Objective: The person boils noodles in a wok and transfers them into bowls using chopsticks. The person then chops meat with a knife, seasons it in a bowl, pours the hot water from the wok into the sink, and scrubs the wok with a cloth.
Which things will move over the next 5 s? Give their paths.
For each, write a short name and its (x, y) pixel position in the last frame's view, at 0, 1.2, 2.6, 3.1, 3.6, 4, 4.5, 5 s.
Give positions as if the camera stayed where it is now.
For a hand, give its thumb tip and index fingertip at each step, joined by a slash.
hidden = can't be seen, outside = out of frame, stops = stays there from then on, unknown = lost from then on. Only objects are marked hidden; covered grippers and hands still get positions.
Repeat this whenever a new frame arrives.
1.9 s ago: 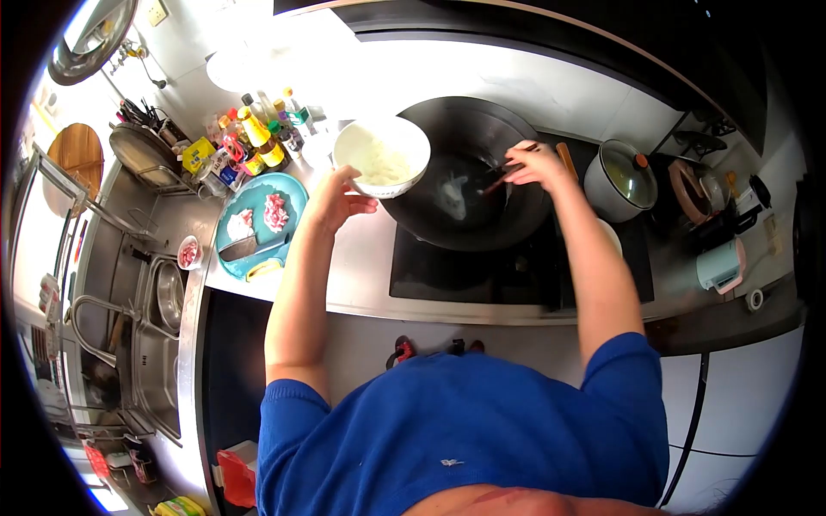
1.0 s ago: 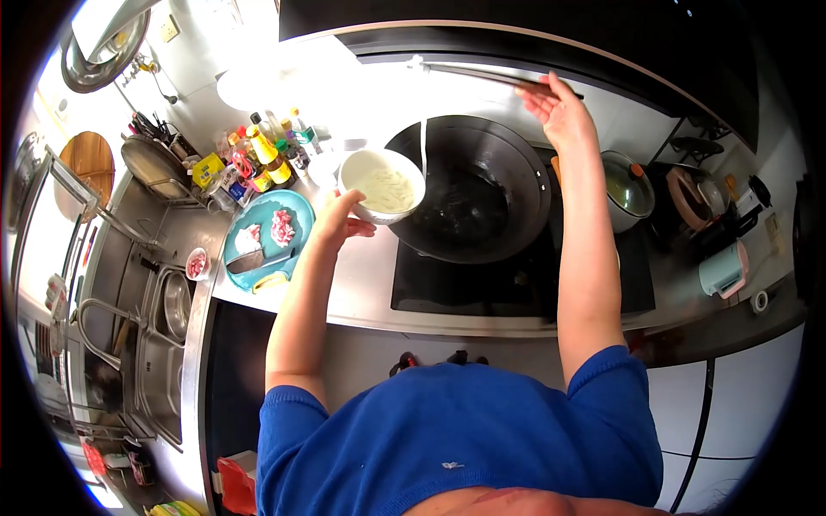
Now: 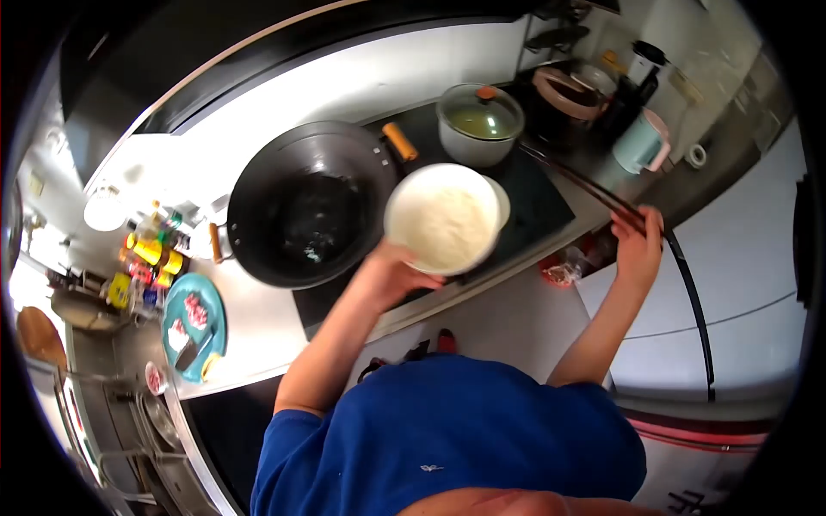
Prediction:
large white noodle bowl: (443, 219) hidden hidden (543, 201) stops
pair of long dark chopsticks: (591, 188) (313, 344) (175, 413) (160, 396) (299, 270) (338, 184) (314, 180) (334, 196)
small white bowl with floral pattern: hidden hidden hidden (117, 408) (261, 236) (265, 181) (219, 200) (188, 270)
left hand: (411, 254)/(430, 232) (242, 456)/(247, 448) unknown
right hand: (654, 215)/(640, 208) (333, 329)/(330, 334) (157, 409)/(160, 411) (147, 423)/(146, 420) (282, 276)/(287, 276) (319, 183)/(329, 185) (303, 171)/(309, 173) (326, 189)/(333, 188)

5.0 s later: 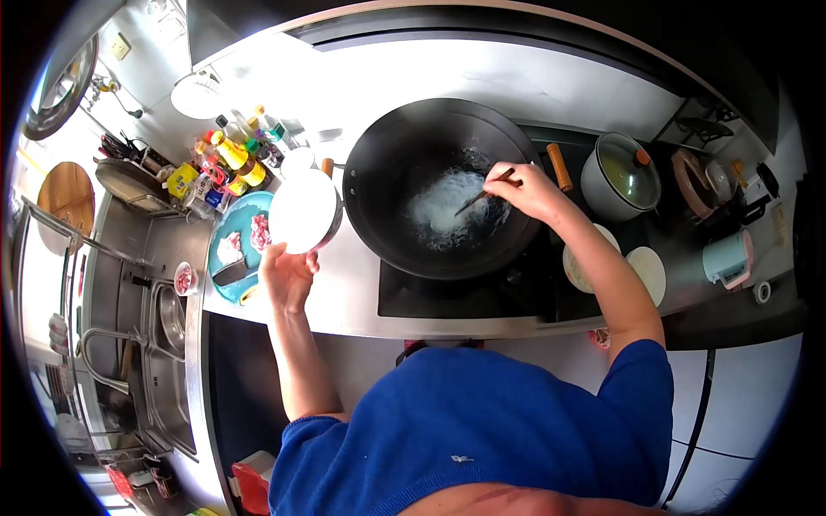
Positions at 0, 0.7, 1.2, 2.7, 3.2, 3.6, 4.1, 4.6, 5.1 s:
pair of long dark chopsticks: (484, 192) (453, 183) (504, 228) (700, 327) (672, 289) (670, 293) (670, 293) (670, 293) hidden
small white bowl with floral pattern: (306, 212) (321, 282) (393, 300) (669, 286) (671, 286) (671, 286) (671, 286) hidden hidden
left hand: (279, 242)/(297, 226) (315, 304)/(316, 289) (364, 304)/(387, 304) (661, 300)/(650, 288) (506, 363)/(501, 365) (405, 389)/(404, 386) (316, 431)/(318, 429) (266, 392)/(268, 388) (215, 343)/(216, 341)
right hand: (489, 186)/(493, 187) (464, 175)/(465, 176) (508, 241)/(508, 239) (702, 343)/(698, 339) (657, 317)/(663, 296) (666, 328)/(681, 311) (487, 375)/(487, 365) (265, 306)/(259, 301) (244, 273)/(237, 264)

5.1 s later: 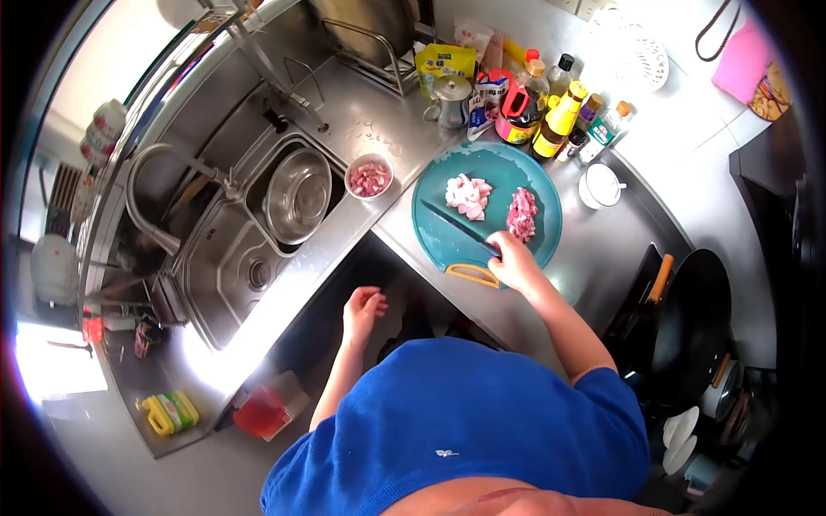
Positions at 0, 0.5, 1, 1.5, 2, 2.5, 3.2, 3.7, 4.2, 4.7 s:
kitchen knife with dark handle: (465, 230) (480, 202) (492, 190) (498, 208) (495, 215) (518, 259) (550, 287) (540, 281) (543, 269) (537, 254)
handful of chopped raw meat: (465, 193) (465, 193) (477, 179) (484, 184) (489, 188) (493, 189) (499, 190) (480, 171) (377, 142) (370, 174)
left hand: (378, 294)/(379, 290) (442, 185)/(451, 171) (456, 162)/(472, 155) (476, 176)/(491, 161) (489, 181)/(494, 174) (505, 198)/(517, 186) (514, 196)/(519, 190) (488, 171)/(496, 163) (378, 141)/(378, 133) (365, 173)/(366, 161)
right hand: (493, 257)/(493, 240) (508, 229)/(509, 218) (510, 219)/(513, 208) (511, 249)/(518, 238) (504, 257)/(510, 244) (517, 304)/(526, 295) (540, 326)/(548, 321) (541, 316)/(548, 309) (555, 313)/(559, 306) (552, 297)/(557, 290)

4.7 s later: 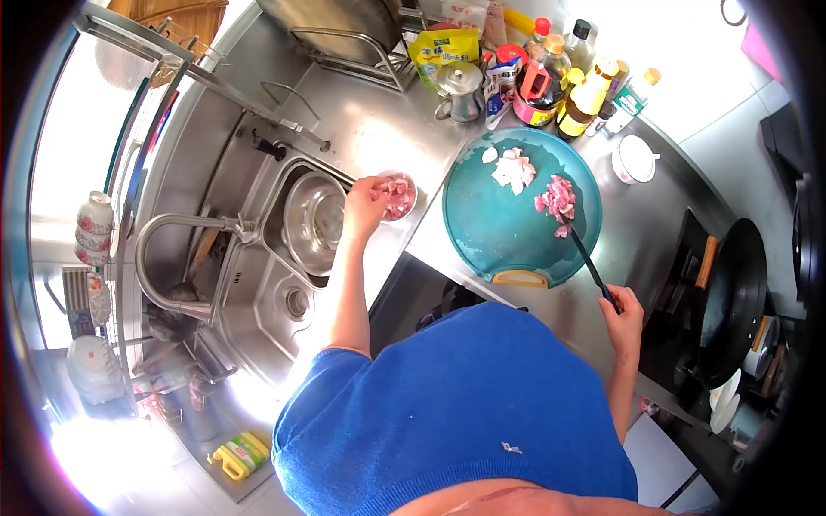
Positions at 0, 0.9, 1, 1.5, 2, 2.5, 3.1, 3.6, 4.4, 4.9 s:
kitchen knife with dark handle: (587, 261) (598, 255) (593, 254) (556, 246) (522, 234) (520, 232) (530, 234) (537, 238) stops
small bowl of chopped meat: (395, 196) (395, 196) (395, 196) (391, 197) (396, 169) stops
left hand: (386, 197)/(384, 183) (364, 214)/(354, 206) (372, 217)/(363, 211) (381, 213)/(381, 205) (385, 185)/(383, 176) (363, 176)/(355, 175) (391, 158)/(390, 154) (377, 176)/(376, 172) (340, 243)/(340, 239) (380, 227)/(381, 224)
right hand: (604, 300)/(608, 291) (609, 287)/(613, 276) (606, 290)/(609, 280) (576, 282)/(579, 270) (547, 270)/(548, 255) (553, 270)/(558, 257) (572, 275)/(574, 272) (605, 218)/(606, 213) (620, 74)/(618, 74) (636, 69)/(628, 62)

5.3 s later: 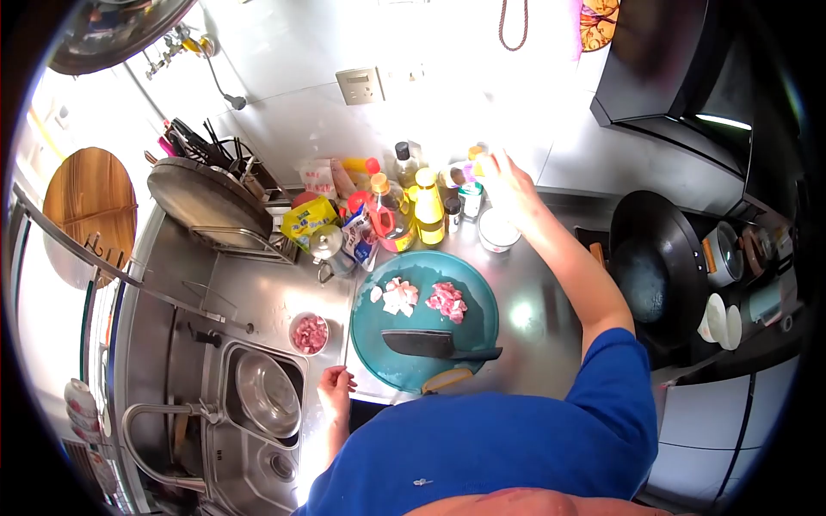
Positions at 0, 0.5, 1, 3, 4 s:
slim bottle with purple label and gold cap: (465, 172) (497, 317) (453, 389) (273, 357) (272, 354)
left hand: (343, 372)/(344, 369) (489, 351)/(481, 312) (444, 427)/(457, 397) (267, 373)/(258, 357) (266, 370)/(257, 353)
right hand: (488, 181)/(482, 160) (516, 303)/(512, 283) (479, 361)/(478, 345) (476, 351)/(469, 357) unknown

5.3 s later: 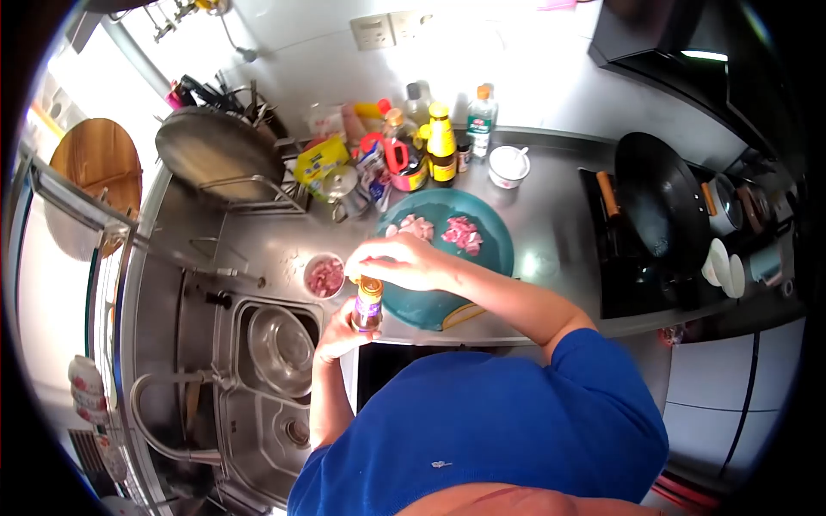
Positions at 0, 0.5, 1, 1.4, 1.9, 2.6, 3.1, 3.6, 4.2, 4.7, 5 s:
slim bottle with purple label and gold cap: (368, 307) (486, 256) (531, 128) (515, 116) (481, 94) (454, 126) stops
white ceramic jar lid: (508, 163) (508, 163) (508, 163) (508, 163) (508, 163) (508, 163) (508, 163) (512, 156) (522, 216) stops
left hand: (379, 335)/(373, 306) (487, 296)/(487, 268) (454, 244)/(441, 215) (405, 299)/(398, 288) (395, 306)/(391, 300) (385, 326)/(382, 320) (396, 313)/(391, 306) (415, 302)/(412, 294) (362, 311)/(362, 309) (346, 317)/(347, 317) (347, 315)/(349, 315)
right hand: (364, 269)/(356, 270) (513, 250)/(509, 218) (544, 122)/(547, 109) (522, 106)/(522, 95) (493, 94)/(494, 80) (439, 99)/(438, 103) (483, 132)/(484, 127) (520, 155)/(528, 150) stops

